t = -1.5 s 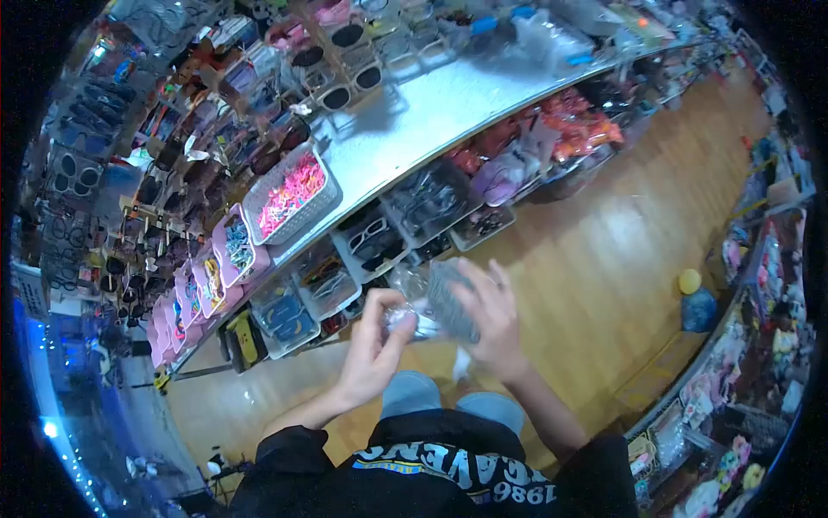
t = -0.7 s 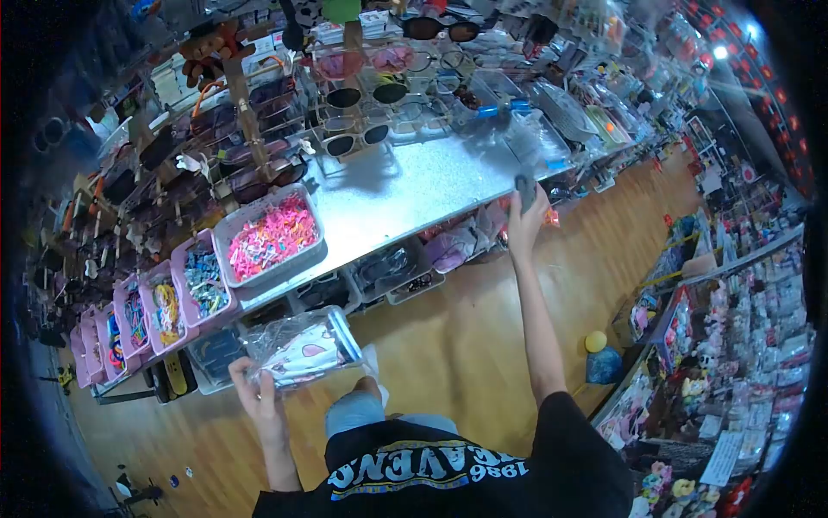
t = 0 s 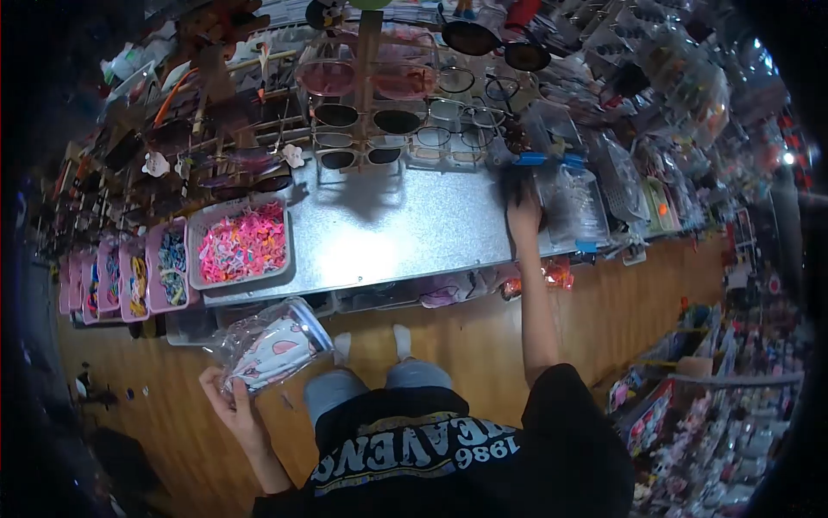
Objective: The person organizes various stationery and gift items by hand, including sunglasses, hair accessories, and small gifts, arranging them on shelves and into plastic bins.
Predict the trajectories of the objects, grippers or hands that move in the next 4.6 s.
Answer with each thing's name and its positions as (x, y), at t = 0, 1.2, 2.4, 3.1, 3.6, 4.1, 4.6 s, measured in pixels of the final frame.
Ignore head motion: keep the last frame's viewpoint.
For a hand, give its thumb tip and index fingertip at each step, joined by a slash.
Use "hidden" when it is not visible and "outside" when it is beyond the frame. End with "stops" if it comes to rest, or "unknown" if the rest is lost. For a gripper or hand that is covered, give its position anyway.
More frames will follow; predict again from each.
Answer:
gray cleaning cloth: (517, 188) (314, 214) (391, 329) (529, 341) (569, 285) (544, 311) (344, 339)
white patterned ice bag in clear wrap: (274, 347) (254, 383) (418, 267) (549, 189) (550, 219) (450, 299) (268, 413)
clear blue-latched box of white packets: (572, 207) (572, 207) (572, 207) (572, 207) (578, 206) (546, 237) (346, 241)
left hand: (236, 378)/(222, 366) (230, 420)/(219, 413) (376, 280)/(350, 249) (554, 180)/(561, 164) (550, 211)/(558, 194) (426, 305)/(433, 275) (249, 438)/(235, 419)
right hand: (513, 194)/(522, 181) (322, 231)/(310, 216) (397, 344)/(385, 341) (547, 332)/(542, 333) (594, 254)/(579, 252) (565, 275)/(559, 266) (363, 286)/(368, 284)

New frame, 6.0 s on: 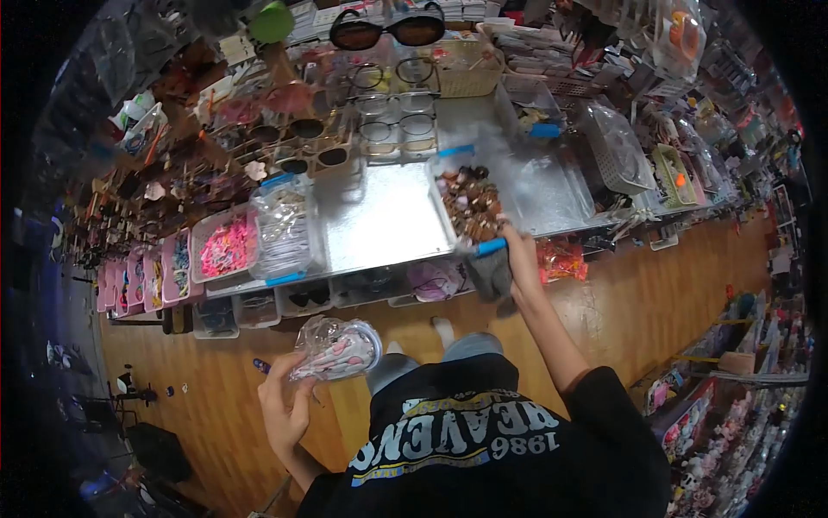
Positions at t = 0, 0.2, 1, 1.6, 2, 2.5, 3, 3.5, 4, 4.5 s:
gray cleaning cloth: (490, 276) (404, 324) (528, 207) (465, 124) (410, 213) (534, 160) (485, 275) (551, 226) (493, 124) (516, 267)
white patterned ice bag in clear wrap: (339, 351) (316, 364) (384, 336) (375, 340) (331, 363) (371, 414) (372, 405) (371, 390) (383, 399) (541, 187)
clear blue-latched box of brown hair clips: (471, 201) (380, 225) (360, 216) stops
clear blue-latched box of pastel accessories: (533, 106) (533, 106) (533, 106) (533, 106) (533, 106) (530, 105) (486, 196) (443, 199) stops
left hand: (308, 380)/(299, 356) (287, 389)/(277, 366) (372, 340)/(358, 319) (352, 344)/(336, 328) (311, 342)/(309, 340) (364, 395)/(368, 398) (370, 385)/(365, 381) (375, 370)/(373, 366) (386, 381)/(381, 377) (553, 188)/(543, 161)
right hand: (502, 223)/(495, 231) (415, 252)/(420, 253) (517, 201)/(522, 180) (460, 132)/(459, 116) (420, 236)/(409, 221) (546, 123)/(532, 135) (504, 220)/(491, 224) (546, 213)/(563, 194) (490, 114)/(486, 101) (536, 262)/(532, 270)

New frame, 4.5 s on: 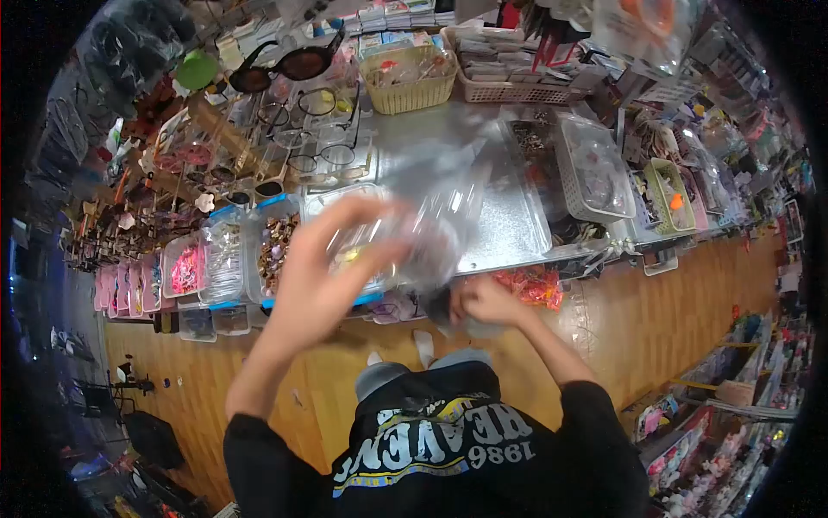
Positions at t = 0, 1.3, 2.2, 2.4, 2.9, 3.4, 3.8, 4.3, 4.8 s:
gray cleaning cloth: (444, 307) (468, 180) (427, 425) (432, 423) (440, 412) (452, 425) (450, 428) (437, 436) (391, 447)
white patterned ice bag in clear wrap: (414, 240) (401, 107) stops
left hand: (398, 251)/(393, 214) (398, 368)/(391, 356) (307, 224)/(291, 210) (287, 195)/(267, 180) (272, 206)/(255, 194) (265, 218)/(251, 210) (250, 233)/(239, 226) (229, 248)/(222, 241) (324, 430)/(323, 432)
right hand: (468, 302)/(463, 311) (450, 173)/(442, 162) (446, 413)/(444, 416) (449, 414)/(447, 415) (452, 400)/(450, 401) (460, 412)/(460, 412) (461, 418)/(460, 417) (457, 430)/(454, 428) (399, 453)/(406, 441)

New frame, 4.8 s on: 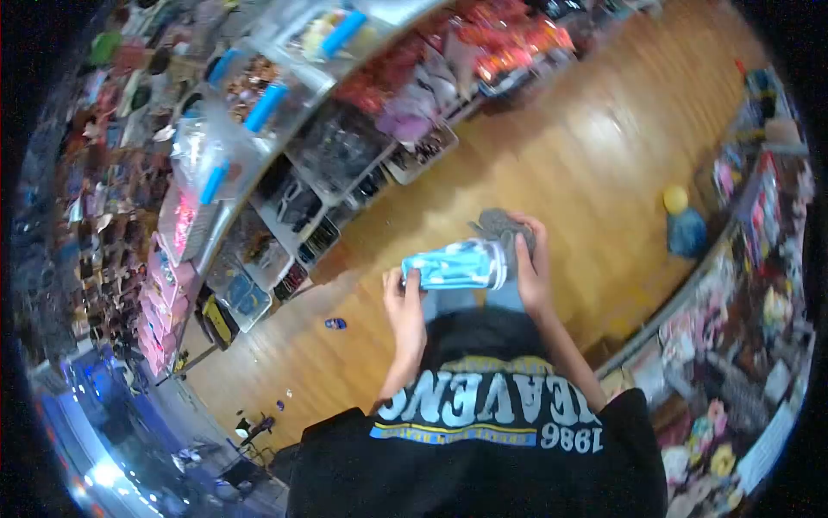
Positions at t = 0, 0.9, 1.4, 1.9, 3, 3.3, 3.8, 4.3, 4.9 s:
gray cleaning cloth: (505, 236) (705, 17) outside outside outside outside outside outside outside
blue polka-dot ice bag: (446, 273) (583, 68) (552, 86) outside outside outside outside stops
blue polka-dot ice bag: (455, 256) (569, 27) (552, 48) outside outside outside outside stops
left hand: (414, 274)/(415, 279) outside/(545, 10) (515, 25)/(538, 24) outside outside outside outside outside outside
right hand: (519, 236)/(517, 216) (725, 62)/(730, 35) outside outside outside outside outside outside outside

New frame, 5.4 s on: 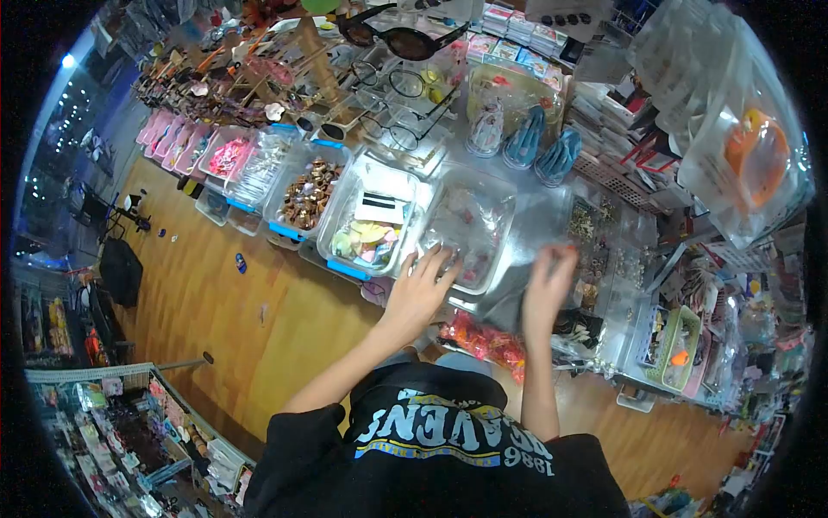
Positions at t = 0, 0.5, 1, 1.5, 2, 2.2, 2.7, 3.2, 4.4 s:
gray cleaning cloth: (515, 304) (478, 177) (462, 187) (520, 274) (411, 351) (318, 335) (216, 229) (234, 210) (269, 220)
clear blue-latched box of white packets: (261, 168) (261, 168) (261, 168) (261, 168) (261, 168) (261, 168) (261, 168) (263, 165) (238, 169)
white basket of clear plastic packets: (466, 231) (455, 285) (450, 286) (458, 237) stops
white basket of pink hair clips: (228, 155) (228, 155) (228, 155) (228, 155) (228, 155) (228, 155) (226, 159) (217, 184) (232, 163)
left hand: (444, 291)/(457, 265) (421, 350)/(432, 338) (412, 349)/(422, 341) (422, 307)/(430, 291) (205, 255)/(203, 249) (188, 200)/(187, 187) (202, 181)/(202, 176) (202, 220)/(200, 216) (210, 206)/(210, 192)
right hand: (541, 253)/(552, 244) (475, 201)/(479, 174) (470, 210)/(459, 191) (516, 272)/(527, 264) (414, 340)/(416, 332) (319, 322)/(321, 317) (213, 222)/(225, 207) (239, 211)/(235, 190) (271, 228)/(268, 207)

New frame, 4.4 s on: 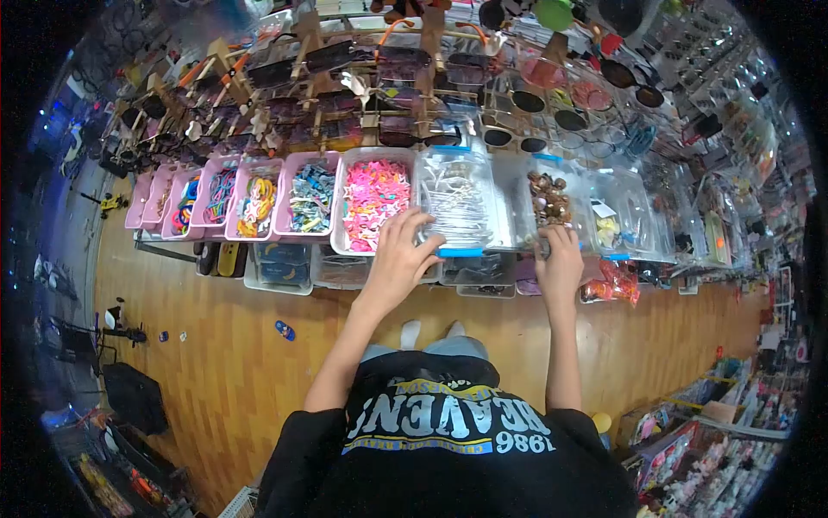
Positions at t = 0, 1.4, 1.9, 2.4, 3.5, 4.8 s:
gray cleaning cloth: (542, 246) hidden (489, 204) hidden (505, 281) (678, 309)
clear blue-latched box of brown hair clips: (550, 202) (524, 201) stops
small clear packet: hidden (438, 203) (438, 195) (427, 192) hidden (678, 285)
left hand: (439, 260)/(439, 240) (391, 205)/(400, 195) (404, 206)/(400, 193) (421, 182)/(406, 166) (495, 279)/(502, 260) (678, 293)/(679, 290)
right hand: (541, 254)/(543, 233) (434, 216)/(459, 208) (473, 210)/(475, 204) (458, 221)/(451, 211) (498, 305)/(519, 268) (671, 311)/(686, 302)

